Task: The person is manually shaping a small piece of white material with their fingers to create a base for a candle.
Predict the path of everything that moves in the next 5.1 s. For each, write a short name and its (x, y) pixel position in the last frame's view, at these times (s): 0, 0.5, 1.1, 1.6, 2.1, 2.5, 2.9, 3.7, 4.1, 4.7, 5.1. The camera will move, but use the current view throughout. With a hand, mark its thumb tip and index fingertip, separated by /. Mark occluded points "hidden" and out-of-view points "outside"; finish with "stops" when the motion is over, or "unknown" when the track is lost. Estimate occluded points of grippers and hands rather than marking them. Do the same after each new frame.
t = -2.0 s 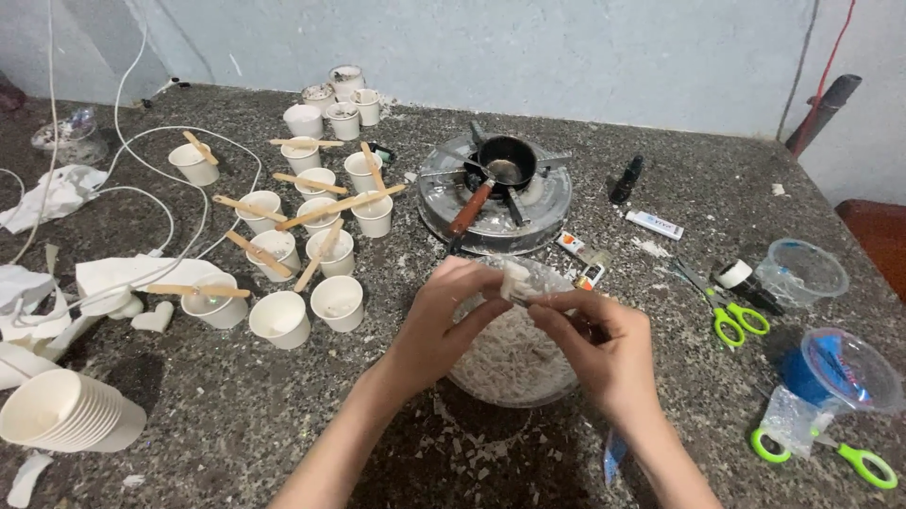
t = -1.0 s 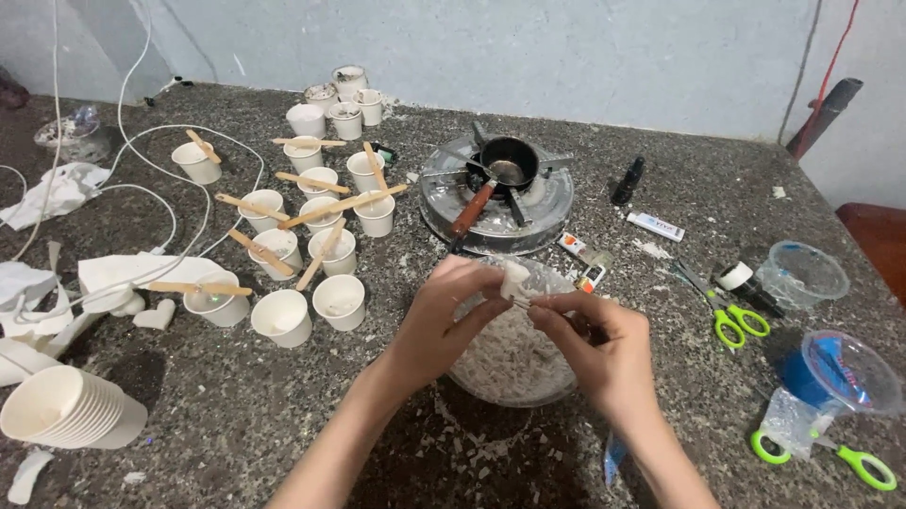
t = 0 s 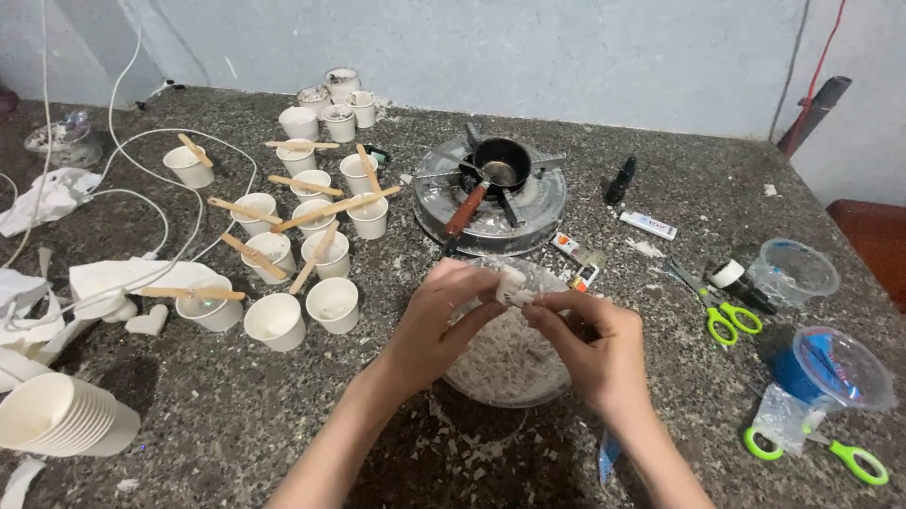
small white wax piece: (510, 286) (514, 289) (516, 285) (493, 267) (506, 283) (500, 297) (500, 297) (503, 293) (499, 285) (503, 286) (504, 293)
left hand: (501, 298)/(512, 281) (504, 306)/(515, 288) (510, 305)/(516, 296) (488, 286)/(483, 264) (492, 295)/(505, 291) (495, 306)/(511, 298) (497, 306)/(512, 302) (494, 299)/(504, 295) (487, 294)/(501, 289) (489, 297)/(503, 295) (490, 300)/(505, 297)

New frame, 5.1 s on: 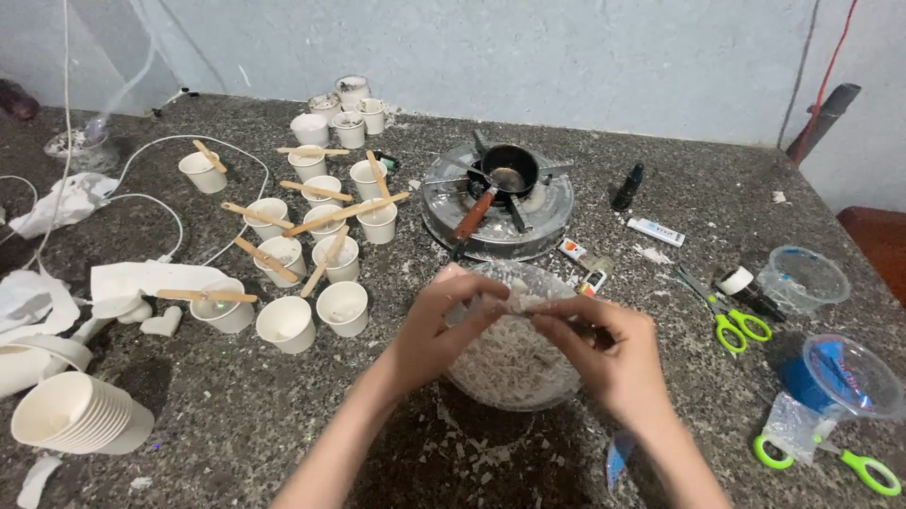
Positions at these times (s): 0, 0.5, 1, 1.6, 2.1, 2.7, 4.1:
left hand: (497, 305)/(512, 302) (502, 313)/(512, 309) (503, 316)/(514, 313) (504, 321)/(513, 313) (501, 305)/(496, 295) (515, 328)/(519, 309) (516, 324)/(517, 310)
right hand: (537, 327)/(532, 315) (538, 327)/(530, 315) (533, 322)/(528, 309) (536, 326)/(529, 317) (554, 307)/(539, 312) (556, 310)/(559, 298) (557, 304)/(555, 299)

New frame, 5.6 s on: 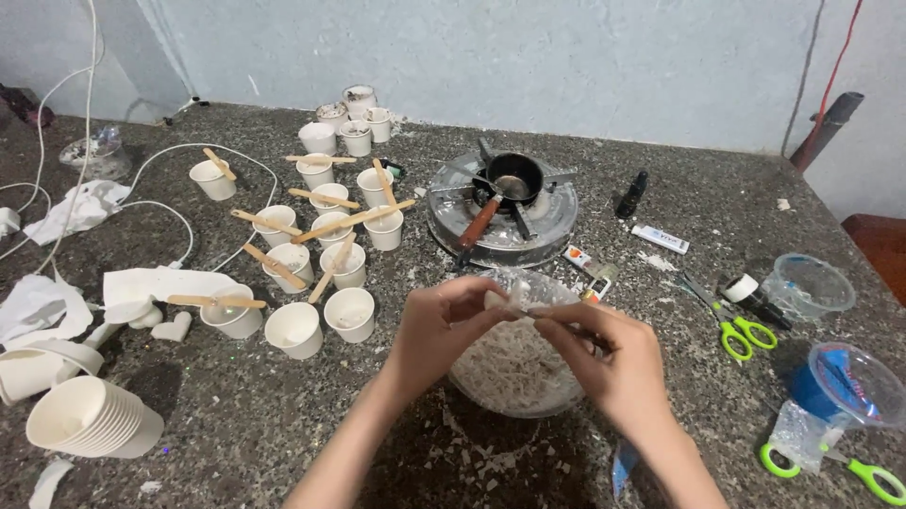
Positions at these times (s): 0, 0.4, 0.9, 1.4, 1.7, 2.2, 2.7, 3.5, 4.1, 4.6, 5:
left hand: (510, 316)/(514, 298) (507, 320)/(512, 301) (504, 316)/(511, 305) (506, 318)/(513, 304) (512, 328)/(520, 311) (511, 325)/(519, 320) (510, 322)/(519, 314) (505, 322)/(513, 311) (504, 320)/(510, 306) (510, 328)/(518, 320) (502, 324)/(511, 308)
right hand: (542, 329)/(538, 320) (534, 333)/(533, 321) (537, 337)/(536, 328) (536, 338)/(532, 336) (540, 334)/(537, 324) (541, 334)/(534, 326) (536, 334)/(536, 330) (529, 339)/(530, 336) (529, 340)/(528, 341) (538, 332)/(534, 327) (532, 339)/(528, 339)

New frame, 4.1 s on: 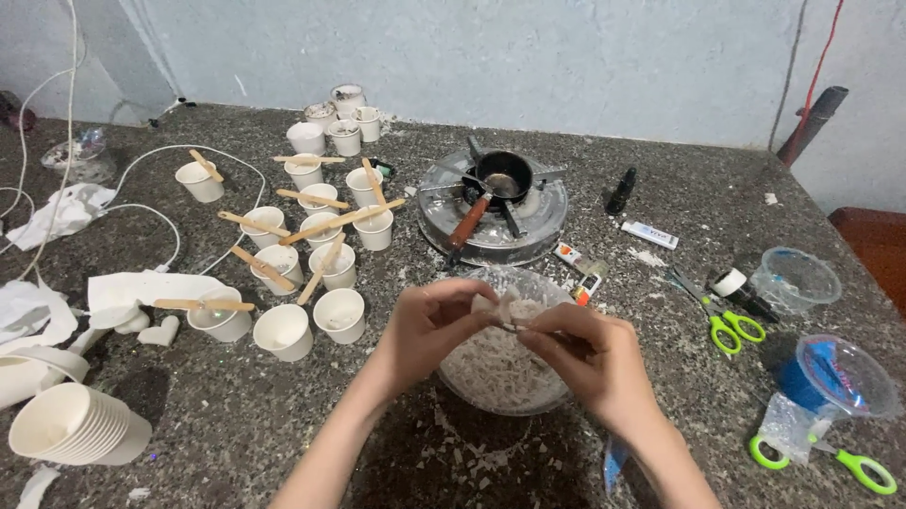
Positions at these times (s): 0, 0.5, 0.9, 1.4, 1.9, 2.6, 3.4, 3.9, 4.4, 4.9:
small dark carving knife: (545, 335) (548, 326) (546, 333) (543, 329) (551, 318) (554, 311) (552, 315) (554, 315) (553, 314) (544, 323)
left hand: (493, 319)/(499, 305) (500, 326)/(507, 319) (491, 323)/(500, 307) (493, 324)/(502, 317) (506, 328)/(503, 311) (505, 328)/(503, 309) (509, 334)/(511, 317) (512, 331)/(515, 318) (507, 330)/(515, 316) (503, 329)/(513, 320)
right hand: (519, 338)/(518, 339) (528, 330)/(524, 325) (522, 337)/(518, 337) (520, 333)/(522, 324) (539, 319)/(538, 310) (552, 313)/(548, 306) (550, 316)/(545, 312) (549, 316)/(544, 311) (550, 316)/(541, 310) (536, 324)/(523, 319)

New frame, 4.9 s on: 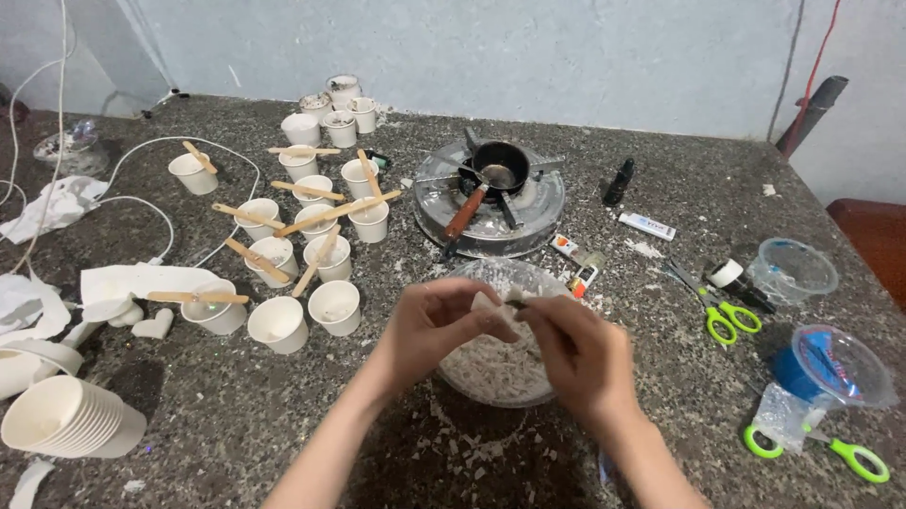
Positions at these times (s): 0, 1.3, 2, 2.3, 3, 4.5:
small white wax piece: (490, 310) (488, 304) (500, 299) (509, 304) (494, 284) (503, 299)
left hand: (499, 323)/(509, 314) (490, 313)/(501, 302) (496, 313)/(498, 285) (509, 312)/(515, 291) (491, 293)/(499, 279) (497, 308)/(504, 282)
right hand: (533, 317)/(520, 313) (533, 320)/(522, 316) (517, 323)/(520, 295) (502, 332)/(506, 311) (528, 320)/(524, 278) (524, 319)/(509, 297)

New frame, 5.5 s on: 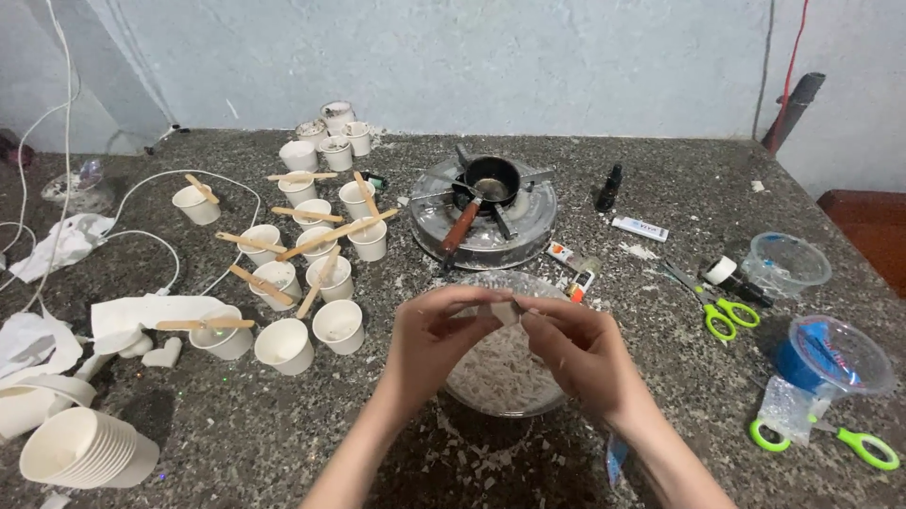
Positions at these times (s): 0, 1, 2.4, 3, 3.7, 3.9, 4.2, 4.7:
small white wax piece: (504, 311) (498, 308) (493, 295) (494, 305) (503, 322) (495, 310) (493, 311) (508, 328)
small dark carving knife: (548, 329) (533, 333) (541, 319) (536, 331) (559, 313) (537, 333) (538, 338) (562, 307)
left hand: (501, 323)/(504, 293) (494, 319)/(497, 294) (490, 308)/(506, 283) (494, 311)/(503, 301) (496, 319)/(510, 305) (492, 312)/(502, 311) (488, 315)/(498, 305) (503, 329)/(517, 312)
right hand: (528, 321)/(499, 308) (519, 333)/(498, 304) (526, 329)/(515, 318) (520, 335)/(512, 337) (539, 315)/(537, 313) (519, 339)/(513, 342) (509, 342)/(508, 346) (547, 314)/(541, 310)

